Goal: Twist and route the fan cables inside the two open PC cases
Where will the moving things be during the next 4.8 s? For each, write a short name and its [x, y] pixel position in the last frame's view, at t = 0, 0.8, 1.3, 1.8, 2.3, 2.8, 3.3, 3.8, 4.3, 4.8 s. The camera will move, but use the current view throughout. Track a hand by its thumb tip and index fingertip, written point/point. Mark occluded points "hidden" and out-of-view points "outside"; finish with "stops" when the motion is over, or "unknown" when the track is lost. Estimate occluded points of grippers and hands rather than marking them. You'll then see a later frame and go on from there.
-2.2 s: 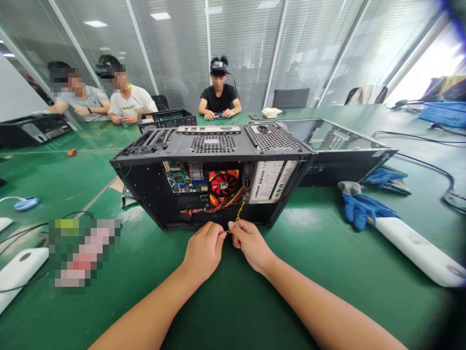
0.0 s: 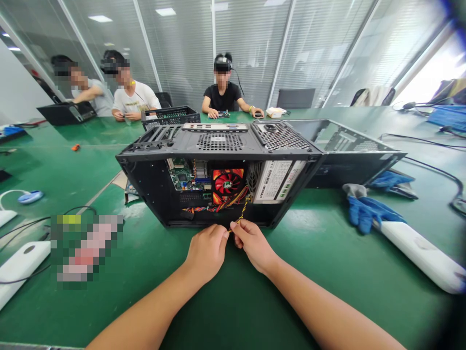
left hand: [225, 233]/[225, 240] [226, 234]/[226, 236] [222, 229]/[224, 234] [225, 230]/[227, 236] [225, 228]/[227, 234] [228, 231]/[228, 230] [230, 230]/[229, 230] [228, 229]/[227, 234] [227, 227]/[227, 233] [234, 229]/[232, 238]
right hand: [230, 221]/[236, 234] [229, 223]/[237, 237] [236, 218]/[240, 219] [237, 216]/[249, 202] [237, 215]/[236, 220] [235, 216]/[239, 229] [234, 218]/[239, 231] [233, 219]/[238, 233] [233, 219]/[237, 228] [232, 220]/[239, 231]

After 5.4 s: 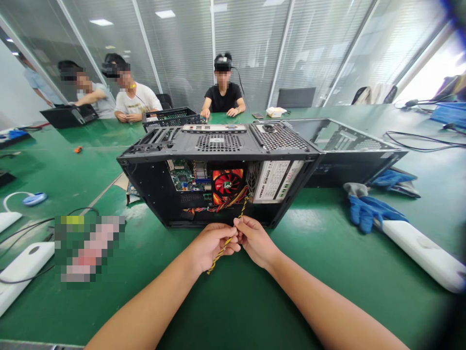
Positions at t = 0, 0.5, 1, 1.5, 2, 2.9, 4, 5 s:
yellow and black twisted cable: [236, 230] [235, 231] [239, 217] stops
left hand: [240, 229]/[236, 236] [241, 229]/[234, 236] [234, 230]/[233, 239] [225, 227]/[228, 226] [230, 227]/[230, 229] [231, 229]/[231, 231] stops

